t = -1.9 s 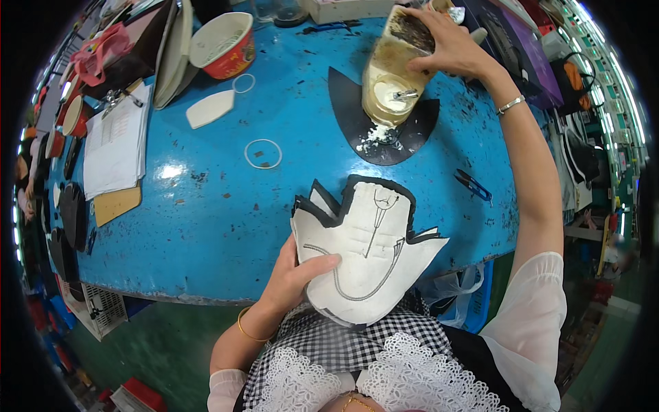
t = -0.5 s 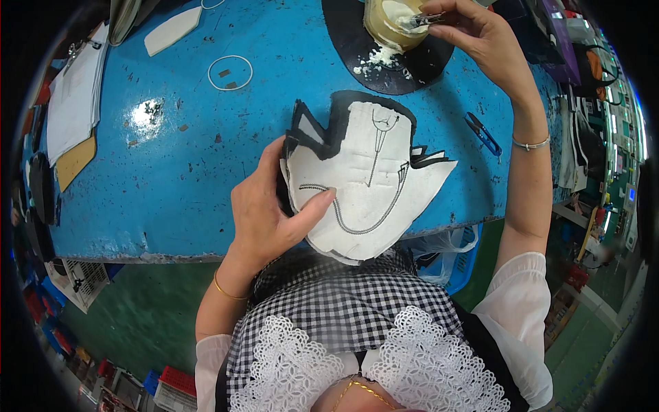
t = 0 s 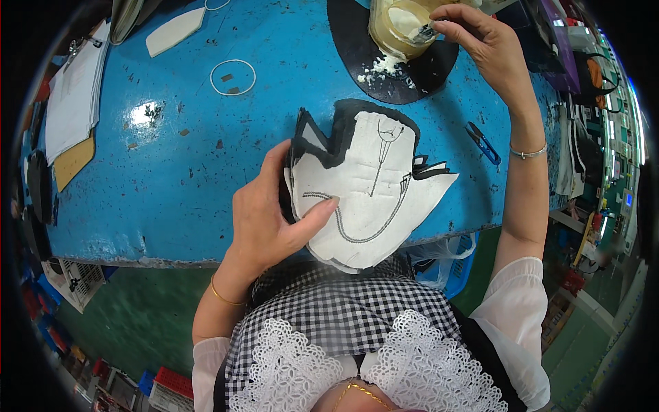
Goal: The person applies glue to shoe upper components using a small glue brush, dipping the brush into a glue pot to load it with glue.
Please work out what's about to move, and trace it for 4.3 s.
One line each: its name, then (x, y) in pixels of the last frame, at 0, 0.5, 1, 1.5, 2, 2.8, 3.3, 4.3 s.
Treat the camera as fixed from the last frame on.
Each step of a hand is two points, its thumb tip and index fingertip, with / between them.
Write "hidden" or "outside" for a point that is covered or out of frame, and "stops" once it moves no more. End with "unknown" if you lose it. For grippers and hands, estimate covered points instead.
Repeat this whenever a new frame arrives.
small metal-handled glue brush: (423, 32) (434, 19) (435, 36) (388, 188) (389, 195) (419, 170) (373, 287) (204, 243)
white shoe upper with black edge: (367, 191) (365, 191) (356, 192) (356, 192) (356, 192) (215, 218) (137, 173) (65, 255)
white shoe upper with black edge: hidden hidden hidden hidden hidden (268, 246) (223, 247) (223, 247)
left hand: (328, 206)/(290, 146) (330, 214)/(289, 146) (299, 219)/(272, 175) (349, 274)/(366, 249) (347, 270)/(359, 251) (233, 243)/(204, 232) (130, 222)/(122, 207) (72, 256)/(56, 256)
right hand: (439, 24)/(438, 22) (436, 24)/(443, 20) (449, 36)/(451, 30) (388, 197)/(400, 178) (385, 202)/(400, 188) (421, 178)/(431, 163) (389, 297)/(386, 255) (209, 241)/(207, 232)

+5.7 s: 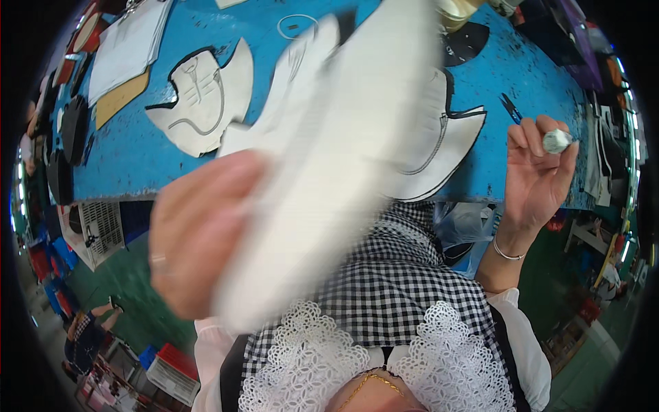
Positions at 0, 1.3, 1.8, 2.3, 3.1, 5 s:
small metal-handled glue brush: (557, 141) (420, 153) (473, 1) (468, 14) (434, 97) (506, 100)
white shoe upper with black edge: (324, 165) (398, 132) (293, 106) (211, 97) (211, 97) hidden
left hand: (288, 222)/(230, 184) (391, 201)/(413, 183) (298, 182)/(306, 173) (356, 213)/(369, 189) (394, 208)/(409, 188) (304, 184)/(319, 154)
right hand: (579, 149)/(565, 137) (425, 159)/(430, 143) (483, 4)/(489, 4) (480, 13)/(488, 9) (438, 106)/(450, 93) (521, 101)/(514, 91)

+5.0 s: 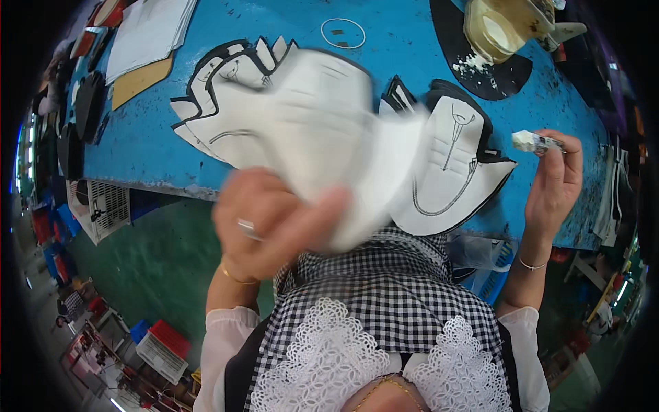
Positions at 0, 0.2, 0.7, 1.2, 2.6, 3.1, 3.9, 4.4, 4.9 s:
small metal-handled glue brush: (535, 142) (490, 147) (460, 126) (521, 44) (450, 178) (503, 144) (452, 184) (483, 149) (461, 135)
white shoe upper with black edge: (327, 149) (254, 111) (254, 111) (254, 111) hidden hidden hidden hidden hidden
white shoe upper with black edge: (449, 169) (449, 169) (449, 169) (436, 161) (272, 110) hidden hidden hidden hidden
white shoe upper with black edge: hidden hidden hidden hidden (431, 159) (295, 120) (280, 117) hidden hidden
white shoe upper with black edge: hidden hidden hidden hidden hidden (432, 161) (432, 161) (296, 117) (288, 116)
left hand: (325, 214)/(345, 191) (302, 185)/(303, 155) (408, 244)/(425, 221) (410, 234)/(441, 219) (407, 241)/(425, 223) (311, 192)/(331, 172) (406, 234)/(430, 217) (317, 179)/(325, 157) (405, 242)/(426, 219)
right hand: (550, 146)/(546, 134) (499, 150)/(504, 137) (455, 139)/(472, 130) (534, 55)/(535, 46) (449, 185)/(462, 173) (509, 147)/(516, 138) (451, 188)/(460, 178) (487, 155)/(495, 143) (454, 147)/(469, 139)

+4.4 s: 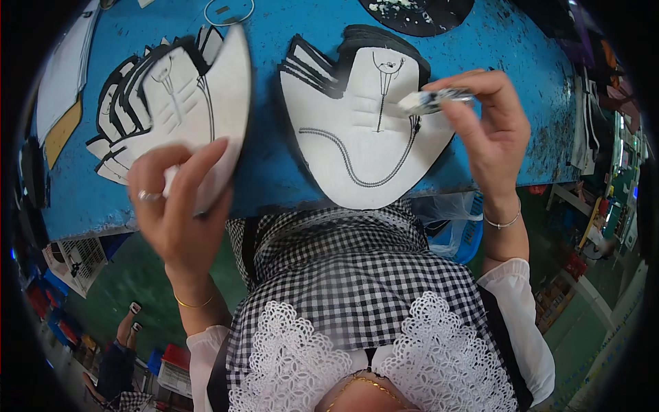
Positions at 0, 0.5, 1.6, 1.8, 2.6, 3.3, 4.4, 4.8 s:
small metal-handled glue brush: (432, 100) (401, 87) outside (459, 30) (416, 123) (428, 104) outside outside
white shoe upper with black edge: hidden hidden hidden hidden hidden (368, 128) (324, 141) (183, 115)
left hand: (236, 180)/(232, 156) (360, 223)/(376, 194) (299, 216)/(307, 178) (353, 228)/(375, 196) (350, 222)/(370, 194) (294, 214)/(295, 184) (307, 230)/(338, 206) (304, 223)/(307, 178)
right hand: (439, 106)/(447, 90) (395, 103)/(411, 90) outside (469, 35)/(471, 29) (422, 133)/(435, 113) (432, 111)/(439, 97) outside outside

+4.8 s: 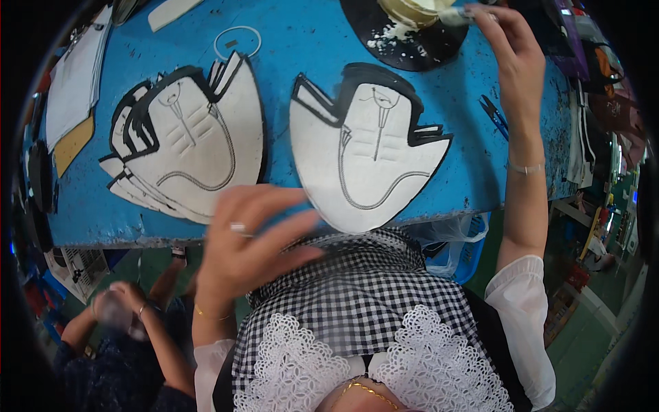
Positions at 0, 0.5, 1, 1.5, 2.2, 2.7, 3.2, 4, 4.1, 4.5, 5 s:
small metal-handled glue brush: (459, 14) (398, 113) (445, 133) (449, 127) (395, 156) outside (460, 7) (388, 146) (386, 173) (462, 119) (394, 120)
white shoe upper with black edge: (369, 157) (369, 157) (369, 157) (227, 151) (191, 145) (191, 145) hidden hidden hidden hidden hidden
white shoe upper with black edge: hidden hidden hidden (369, 159) (369, 159) (349, 182) (203, 143) (203, 143) (203, 143) (203, 143) hidden
white shoe upper with black edge: hidden hidden hidden hidden hidden (364, 154) (364, 154) (364, 154) (364, 154) (301, 180) (200, 143)
left hand: (306, 246)/(309, 207) (357, 242)/(369, 217) (348, 240)/(366, 221) (253, 225)/(244, 205) (351, 238)/(365, 216) (339, 256)/(366, 240) (316, 236)/(328, 202) (357, 240)/(372, 210) (354, 233)/(373, 208) (283, 256)/(302, 236) (344, 236)/(360, 209)
right hand: (471, 25)/(474, 19) (396, 127)/(410, 113) (442, 144)/(451, 129) (459, 130)/(463, 118) (386, 158)/(400, 148) outside (466, 15)/(474, 11) (390, 155)/(402, 141) (389, 177)/(397, 163) (457, 125)/(465, 110) (388, 131)/(402, 118)

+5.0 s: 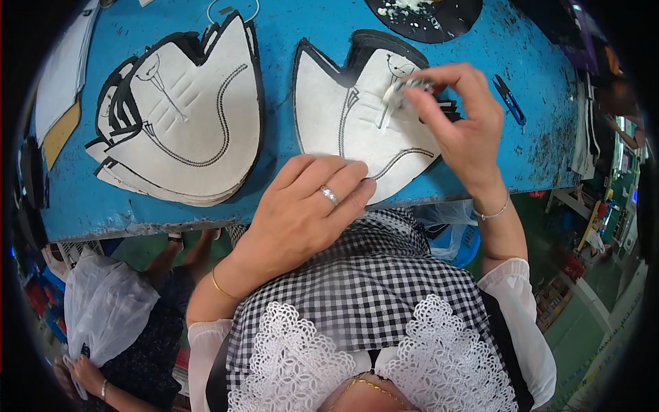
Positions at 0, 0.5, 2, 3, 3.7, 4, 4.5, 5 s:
small metal-handled glue brush: (408, 90) (445, 79) (508, 72) (401, 110) (451, 99) (388, 113) (418, 104) outside
white shoe upper with black edge: (367, 122) (367, 122) (249, 87) (181, 122) hidden hidden hidden hidden
white shoe upper with black edge: hidden hidden (384, 128) (384, 128) (193, 120) (186, 127) (186, 127) hidden
white shoe upper with black edge: hidden hidden hidden hidden (368, 118) (368, 118) (368, 118) (180, 101)
left hand: (350, 215)/(369, 186) (358, 198)/(380, 173) (260, 145)/(287, 117) (355, 207)/(373, 180) (241, 197)/(243, 167) (341, 213)/(362, 182) (347, 198)/(370, 170) (244, 211)/(251, 191)
right hand: (401, 102)/(417, 89) (446, 88)/(458, 71) (529, 85)/(515, 76) (403, 122)/(419, 111) (462, 102)/(469, 92) (391, 116)/(408, 100) (419, 109)/(433, 89) outside

